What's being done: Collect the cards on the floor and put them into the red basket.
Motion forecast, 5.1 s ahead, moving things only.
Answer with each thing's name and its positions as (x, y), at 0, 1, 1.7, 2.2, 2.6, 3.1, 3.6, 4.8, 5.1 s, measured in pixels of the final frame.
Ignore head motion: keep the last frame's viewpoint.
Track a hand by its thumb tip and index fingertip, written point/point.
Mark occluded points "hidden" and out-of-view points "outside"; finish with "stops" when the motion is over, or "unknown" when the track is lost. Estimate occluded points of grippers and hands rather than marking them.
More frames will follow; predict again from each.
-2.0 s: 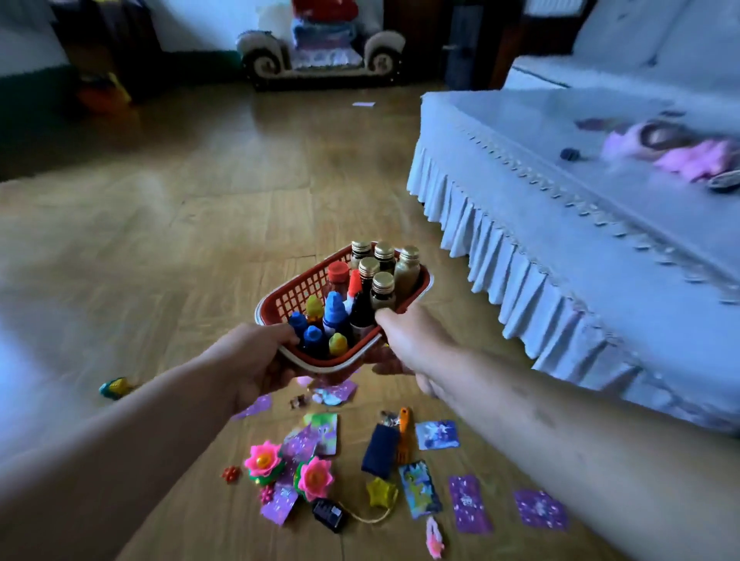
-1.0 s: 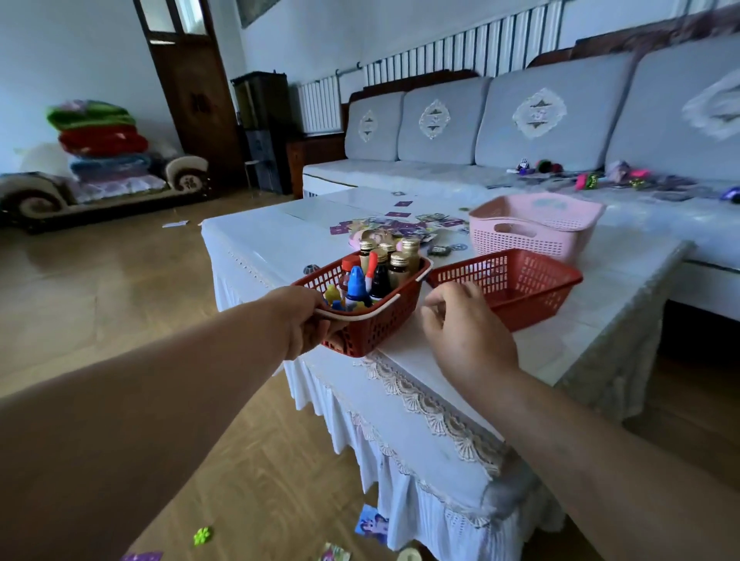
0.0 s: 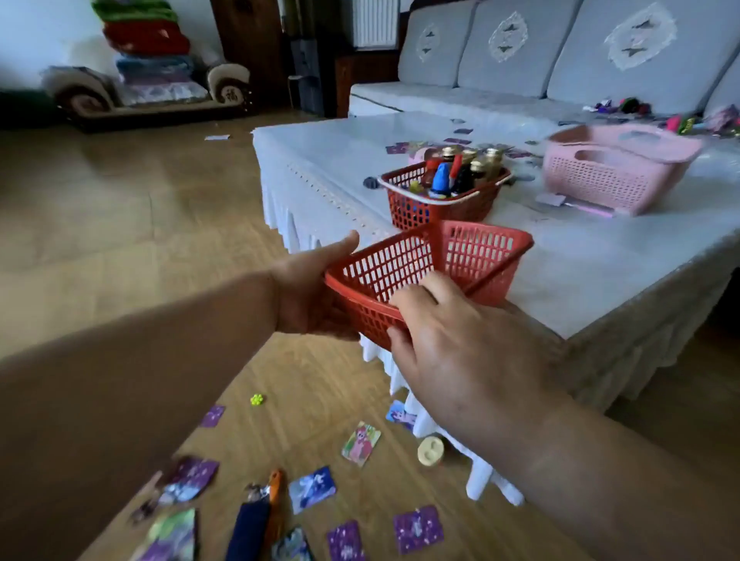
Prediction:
red plastic basket: (428, 275) outside outside stops
left hand: (359, 242)/(374, 298) outside outside outside outside outside outside outside outside
right hand: (406, 354)/(407, 333) outside outside outside outside outside outside outside outside

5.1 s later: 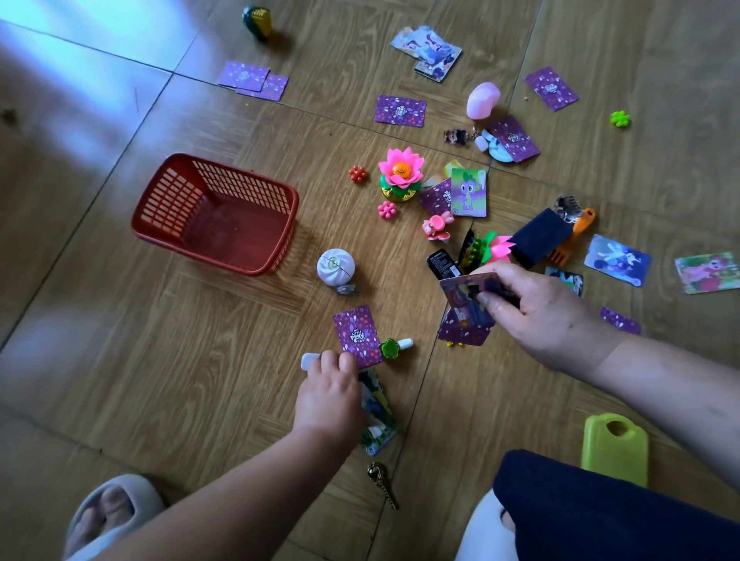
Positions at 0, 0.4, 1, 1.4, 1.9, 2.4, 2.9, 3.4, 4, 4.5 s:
stack of cartoon cards: (469, 305) (475, 309) (489, 305) (561, 287) (531, 330) (511, 282) (526, 285) (553, 273) (571, 270) (562, 278)
blue-green pony card: (372, 396) (360, 345) (450, 305) hidden hidden hidden hidden hidden hidden hidden
green card with orange pony: (377, 433) (359, 368) (476, 330) hidden hidden hidden hidden hidden hidden hidden
blue card with yellow pony: (564, 281) (564, 281) (564, 281) (564, 281) (564, 281) (561, 289) (581, 295) (600, 275) (663, 275) (668, 269)
green card with pink pony: (708, 273) (708, 273) (708, 273) (708, 273) (708, 273) (708, 273) (708, 273) (708, 273) (647, 274) (655, 280)
blue card with purple pony: hidden hidden outside outside outside outside outside outside (726, 271) (660, 299)
left hand: (379, 409)/(352, 364) (345, 344)/(340, 303) (474, 311)/(471, 291) (552, 293)/(550, 275) (554, 338)/(503, 300) (556, 273)/(516, 243) (563, 283)/(545, 258) (590, 273)/(572, 246) (609, 271)/(593, 243) (603, 277)/(581, 249)
right hand: (479, 293)/(464, 282) (484, 294)/(468, 284) (498, 289)/(494, 252) (561, 297)/(559, 291) (543, 348)/(538, 335) (541, 293)/(596, 275) (577, 309)/(606, 256) (596, 283)/(628, 253) (687, 279)/(684, 275) (648, 287)/(704, 260)

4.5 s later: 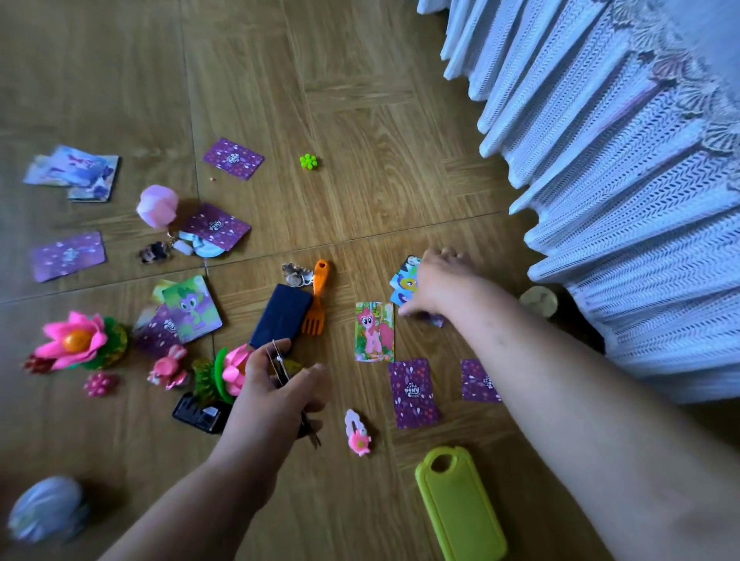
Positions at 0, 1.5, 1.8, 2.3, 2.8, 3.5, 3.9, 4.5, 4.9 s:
stack of cartoon cards: (289, 384) (300, 417) (272, 424) (200, 454) (76, 489) outside outside outside (10, 334)
blue card with yellow pony: (408, 283) (483, 385) (387, 394) (368, 393) outside hidden hidden hidden hidden
purple patterned card: (480, 381) (478, 405) hidden hidden hidden hidden hidden hidden hidden
purple patterned card: (412, 392) (412, 392) (412, 392) (371, 424) hidden hidden hidden hidden hidden
green and purple cartoon cards: (184, 311) (184, 311) (184, 311) (184, 311) (184, 311) (184, 311) (184, 311) (179, 337) (212, 222)
purple patterned card: (216, 227) (216, 227) (216, 227) (216, 227) (216, 227) (216, 227) (216, 227) (216, 227) (213, 209)
left hand: (323, 361)/(299, 335) (334, 397)/(310, 366) (308, 413)/(282, 378) (237, 438)/(210, 411) (66, 424)/(90, 409) outside outside outside/(1, 315) (30, 283)/(29, 281)
right hand: (403, 307)/(433, 256) (478, 408)/(505, 371) (383, 415)/(414, 370) (375, 425)/(392, 350) (95, 489)/(84, 477) outside (144, 322)/(192, 296) (174, 312)/(134, 305) (197, 227)/(220, 212)

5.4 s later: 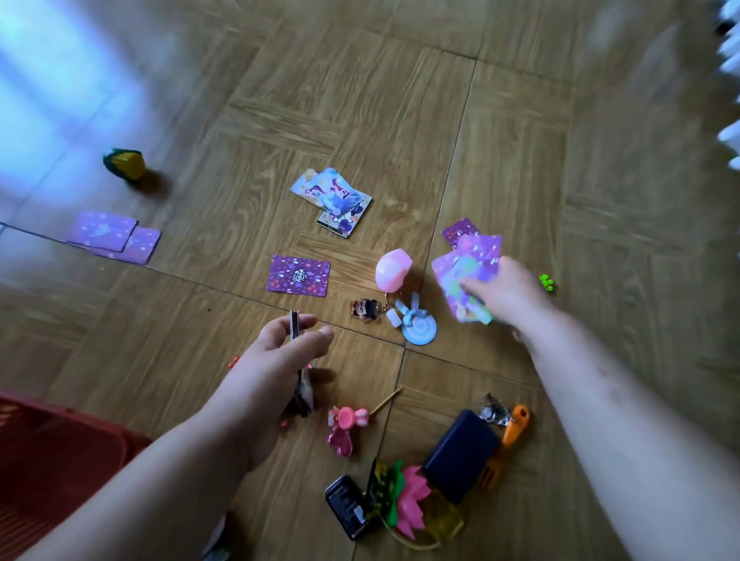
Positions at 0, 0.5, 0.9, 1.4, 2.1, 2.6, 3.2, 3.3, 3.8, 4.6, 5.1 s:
stack of cartoon cards: (298, 365) (255, 345) (202, 344) (168, 359) (183, 351) (186, 350) (141, 351) (121, 358) outside outside (121, 326)
green and purple cartoon cards: (468, 278) (451, 233) (314, 183) (292, 202) (278, 286) (283, 282) (265, 218) (248, 230) (97, 237) (121, 257) (155, 330)
purple patterned card: (461, 232) (445, 225) hidden hidden hidden hidden hidden hidden hidden hidden hidden
small pile of blue cards: (325, 191) (325, 191) (324, 204) (324, 225) hidden hidden hidden hidden hidden hidden hidden
card with white cartoon character: (345, 215) (345, 215) (345, 215) (345, 215) (345, 215) (345, 215) (301, 243) hidden hidden hidden hidden
purple patterned card: (298, 275) (298, 275) (298, 275) (298, 275) (311, 297) (319, 313) hidden hidden hidden hidden hidden
pair of purple cards: (113, 236) (113, 236) (113, 236) (113, 236) (113, 236) (113, 236) (113, 236) (113, 236) (113, 236) (138, 262) hidden
left hand: (330, 325)/(326, 314) (283, 300)/(279, 291) (226, 304)/(222, 296) (186, 315)/(184, 309) (201, 310)/(198, 303) (203, 306)/(200, 300) (154, 305)/(154, 299) (132, 310)/(134, 304) outside outside (101, 277)/(100, 290)
right hand: (458, 280)/(475, 276) (438, 249)/(474, 226) (299, 197)/(323, 188) (282, 228)/(310, 177) (284, 312)/(292, 265) (279, 303)/(302, 268) (260, 236)/(272, 206) (243, 253)/(258, 209) (99, 261)/(105, 215) (138, 267)/(135, 236) (112, 332)/(125, 325)

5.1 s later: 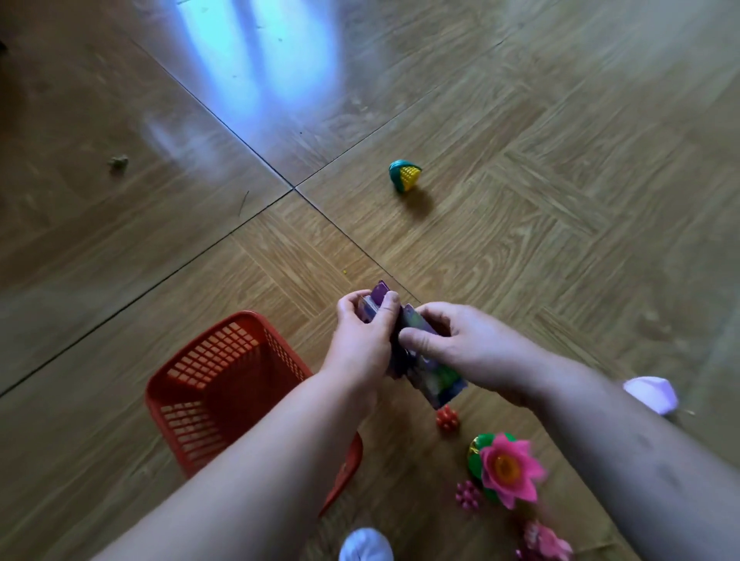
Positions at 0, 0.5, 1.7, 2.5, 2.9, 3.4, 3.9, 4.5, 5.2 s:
red plastic basket: (243, 399) (243, 399) (243, 399) (277, 393) (428, 323) hidden hidden hidden hidden
stack of cartoon cards: (393, 335) (423, 343) (326, 332) (275, 368) (356, 309) outside hidden hidden hidden
left hand: (398, 284)/(376, 289) (420, 324)/(403, 309) (317, 268)/(326, 292) (199, 346)/(209, 361) (309, 283)/(318, 306) unknown
right hand: (396, 342)/(399, 337) (445, 357)/(446, 333) (311, 325)/(321, 312) (267, 364)/(288, 378) (298, 324)/(358, 305) unknown

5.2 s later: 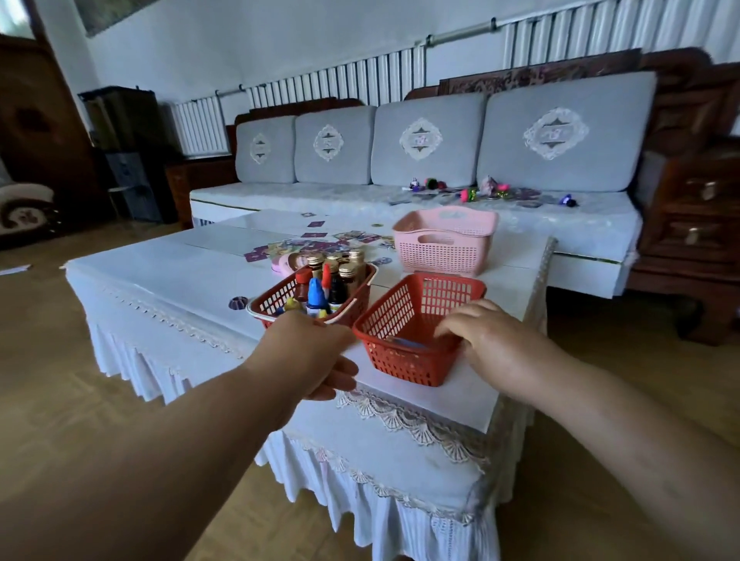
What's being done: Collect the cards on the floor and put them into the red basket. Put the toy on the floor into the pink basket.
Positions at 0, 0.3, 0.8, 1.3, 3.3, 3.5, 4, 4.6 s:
pink plastic basket: (444, 241) (444, 241) (442, 238) (430, 240) outside outside outside outside
left hand: (349, 328)/(351, 344) (339, 297)/(352, 291) (355, 271)/(370, 269) (351, 266)/(365, 263) outside outside unknown
right hand: (466, 347)/(431, 332) (451, 267)/(448, 247) (421, 260)/(451, 224) (460, 234)/(455, 234) outside outside outside outside

